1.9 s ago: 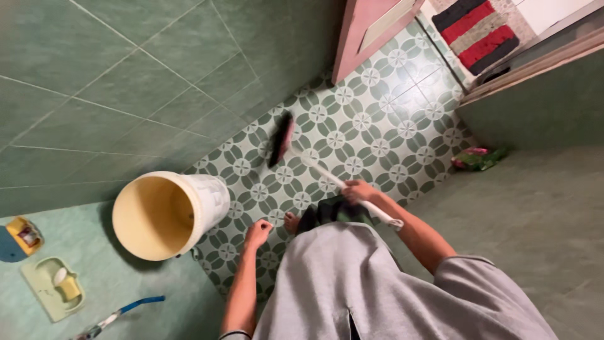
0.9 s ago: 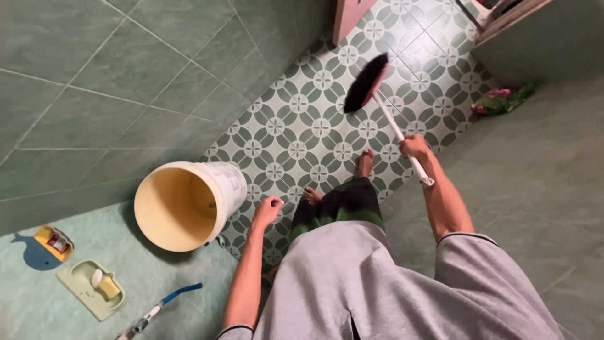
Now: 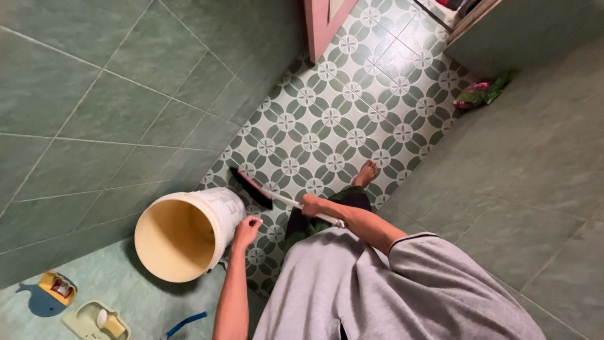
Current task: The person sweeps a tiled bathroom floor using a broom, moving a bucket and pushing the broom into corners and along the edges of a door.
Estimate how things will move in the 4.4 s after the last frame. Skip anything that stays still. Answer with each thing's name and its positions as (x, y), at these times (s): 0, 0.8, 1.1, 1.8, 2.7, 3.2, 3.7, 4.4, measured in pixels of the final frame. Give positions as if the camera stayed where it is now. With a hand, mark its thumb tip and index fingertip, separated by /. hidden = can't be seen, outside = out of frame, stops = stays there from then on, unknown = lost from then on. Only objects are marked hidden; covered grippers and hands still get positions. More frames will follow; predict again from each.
broom with white handle, pink head and black bristles: (283, 199) (416, 103) (414, 96) (397, 103) (301, 119) (347, 100) (334, 85) (393, 47)
left hand: (264, 217)/(261, 217) (311, 169)/(308, 168) (326, 158)/(322, 159) (346, 130)/(341, 130) (276, 130)/(272, 130) (254, 131)/(252, 130) (278, 108)/(275, 109) (330, 70)/(326, 71)
right hand: (302, 209)/(297, 206) (422, 124)/(419, 125) (423, 125)/(420, 120) (411, 119)/(403, 118) (314, 135)/(313, 131) (350, 118)/(348, 119) (336, 104)/(334, 101) (394, 69)/(391, 66)

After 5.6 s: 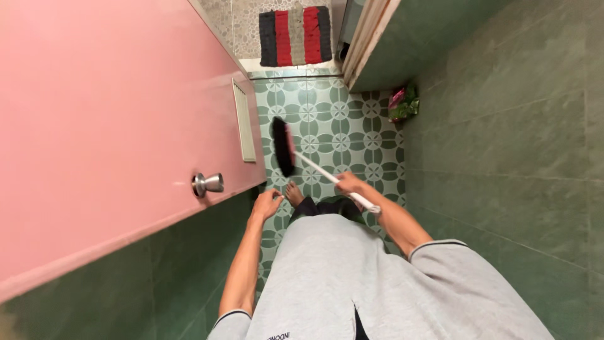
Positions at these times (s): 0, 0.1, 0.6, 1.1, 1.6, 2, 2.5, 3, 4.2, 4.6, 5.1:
broom with white handle, pink head and black bristles: (319, 169) (330, 166) (290, 141) (337, 136) (321, 126) (341, 155) (307, 157) (381, 179) (415, 187) (437, 175) (456, 168)
left hand: (283, 196)/(280, 193) (279, 193)/(276, 190) (271, 190)/(269, 187) (272, 187)/(270, 184) (269, 181)/(267, 179) (273, 186)/(271, 184) (280, 191)/(277, 189) (301, 195)/(297, 192) (335, 207)/(331, 204) (348, 206)/(343, 203) (355, 203)/(351, 199)
right hand: (334, 187)/(329, 182) (339, 181)/(335, 178) (301, 161)/(298, 154) (343, 154)/(340, 150) (327, 144)/(324, 139) (348, 183)/(347, 178) (317, 174)/(314, 171) (388, 200)/(384, 194) (424, 202)/(421, 197) (457, 180)/(451, 175) (487, 165)/(485, 163)

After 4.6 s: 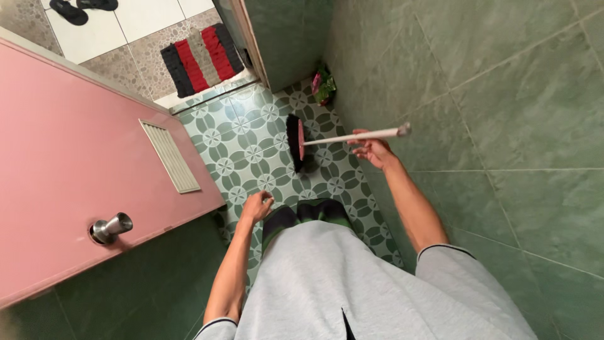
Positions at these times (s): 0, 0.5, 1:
broom with white handle, pink head and black bristles: (340, 139) (358, 126) (359, 124)
right hand: (358, 137)/(353, 134) (381, 114)/(379, 112) (376, 116)/(379, 115)

